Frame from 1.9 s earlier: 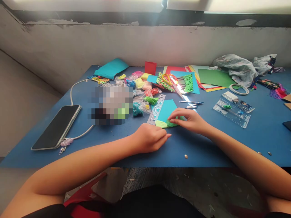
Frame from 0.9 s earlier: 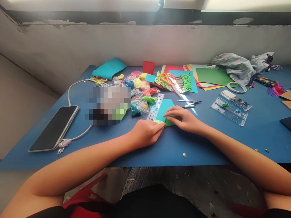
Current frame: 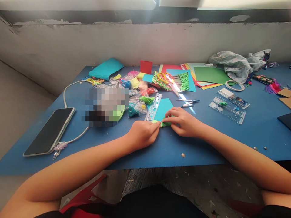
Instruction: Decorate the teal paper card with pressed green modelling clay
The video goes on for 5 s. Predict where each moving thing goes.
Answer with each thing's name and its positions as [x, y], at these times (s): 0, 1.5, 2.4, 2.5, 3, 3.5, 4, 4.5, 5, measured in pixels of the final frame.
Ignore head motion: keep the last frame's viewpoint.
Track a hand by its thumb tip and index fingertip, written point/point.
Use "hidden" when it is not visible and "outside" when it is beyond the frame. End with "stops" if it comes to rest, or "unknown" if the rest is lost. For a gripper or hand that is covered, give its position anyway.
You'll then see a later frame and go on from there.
left hand: [158, 127]/[158, 126] [159, 127]/[156, 128] [159, 127]/[157, 127] [159, 127]/[157, 127] [156, 130]/[160, 126] [157, 130]/[160, 127] [158, 129]/[162, 125] [161, 127]/[160, 122] [160, 120]/[157, 120]
right hand: [170, 122]/[162, 124] [166, 127]/[161, 125] [164, 126]/[162, 127] [164, 126]/[162, 126] [165, 126]/[169, 128] [165, 126]/[169, 127] [166, 126]/[169, 127] [165, 120]/[166, 121] [166, 117]/[164, 117]

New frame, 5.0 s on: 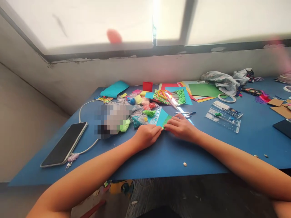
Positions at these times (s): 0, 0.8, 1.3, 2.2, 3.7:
teal paper card with green clay: [163, 119] [161, 117] [162, 117] [162, 118] [165, 124]
left hand: [161, 130]/[159, 131] [160, 127]/[162, 126] [160, 127]/[163, 127] [160, 129]/[162, 130] [163, 132]/[159, 134]
right hand: [166, 128]/[164, 128] [166, 125]/[161, 125] [164, 125]/[161, 126] [164, 126]/[162, 129] [175, 112]/[175, 115]

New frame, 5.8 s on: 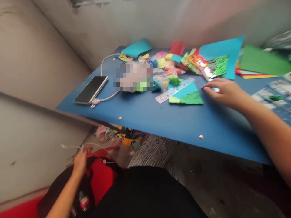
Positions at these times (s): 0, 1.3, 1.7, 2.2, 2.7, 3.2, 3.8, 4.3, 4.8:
teal paper card with green clay: [186, 96] [186, 96] [195, 89] [191, 92] [192, 91] [192, 91] [194, 86] [194, 83] [193, 82]
left hand: [90, 145]/[88, 155] [65, 125]/[69, 121] [189, 92]/[186, 95] [186, 102]/[184, 97] [186, 100]/[183, 96] [183, 103]/[192, 101] [187, 95]/[190, 97] [185, 91]/[187, 90] [186, 88]/[186, 89]
right hand: [202, 91]/[200, 92] [186, 100]/[182, 96] [186, 101]/[183, 103] [205, 87]/[199, 91] [205, 89]/[197, 91] [198, 93]/[192, 94] [198, 91]/[196, 89] [199, 90]/[197, 94] [197, 90]/[191, 86]

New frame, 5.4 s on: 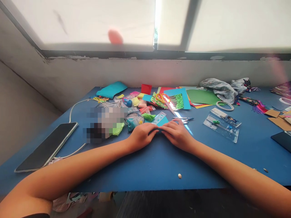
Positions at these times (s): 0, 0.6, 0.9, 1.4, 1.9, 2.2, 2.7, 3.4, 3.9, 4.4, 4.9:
teal paper card with green clay: [162, 123] [162, 124] [163, 124] [164, 124] [163, 124] [162, 124] [162, 125] [162, 125] [162, 125] [166, 129] [166, 130]
left hand: [157, 130]/[159, 129] [157, 130]/[159, 130] [158, 131]/[159, 132] [160, 132]/[159, 133] [159, 133]/[159, 134] [157, 133]/[158, 135] [156, 134]/[157, 136] [158, 133]/[156, 135] [157, 133]/[155, 137] [161, 140]/[161, 137] [160, 141]/[165, 136]
right hand: [163, 131]/[157, 129] [163, 131]/[158, 130] [163, 131]/[161, 132] [163, 132]/[162, 132] [164, 132]/[162, 135] [162, 133]/[161, 135] [162, 134]/[161, 136] [162, 133]/[160, 134] [161, 134]/[159, 135] [170, 124]/[167, 126] [176, 120]/[176, 118]

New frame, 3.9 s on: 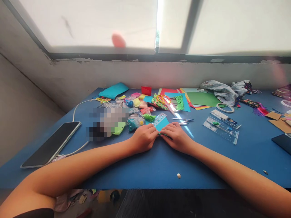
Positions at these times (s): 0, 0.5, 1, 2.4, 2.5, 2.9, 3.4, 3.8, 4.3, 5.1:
teal paper card with green clay: [162, 125] [166, 129] [166, 130] [167, 134] stops
blue and silver drawing compass: [184, 121] [184, 121] [182, 120] [181, 127] [182, 126] [181, 126] [180, 128] [185, 124] [181, 126] [175, 129]
left hand: [158, 133]/[156, 137] [161, 139]/[161, 137] [160, 141]/[165, 136] [166, 162]/[174, 145] [167, 162]/[174, 146] [166, 160]/[173, 145] [166, 159]/[174, 146] [165, 158]/[172, 145] [168, 153]/[172, 146] [170, 157]/[174, 139]
right hand: [161, 134]/[159, 135] [170, 124]/[167, 126] [176, 120]/[177, 118] [176, 113]/[170, 119] [174, 114]/[170, 122] [179, 111]/[174, 127] [176, 118]/[173, 129] [176, 111]/[182, 127] [176, 121]/[183, 127] [177, 131]/[176, 133]

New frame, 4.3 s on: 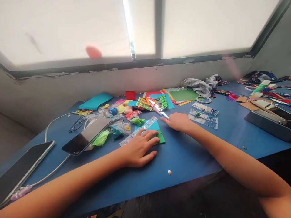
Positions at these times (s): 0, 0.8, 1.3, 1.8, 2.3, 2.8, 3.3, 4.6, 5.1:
teal paper card with green clay: [156, 131] [156, 132] [156, 133] [156, 133] [156, 133] [156, 133] [156, 133] [155, 133] [151, 136]
blue and silver drawing compass: [164, 122] [160, 127] [159, 127] [160, 127] [160, 126] [160, 128] [161, 127] hidden hidden
left hand: [156, 153]/[160, 144] [159, 156]/[162, 137] [159, 154]/[162, 138] [161, 156]/[163, 137] [160, 155]/[163, 138] [159, 151]/[161, 138] [158, 151]/[160, 138] [156, 151]/[156, 150] [158, 169]/[144, 168]
right hand: [161, 119]/[169, 124] [163, 129]/[163, 130] [162, 129]/[163, 131] [163, 130]/[165, 133] [162, 126]/[163, 128] [163, 130]/[159, 133] [163, 129]/[159, 130] [158, 126]/[160, 128] [157, 127]/[161, 130]

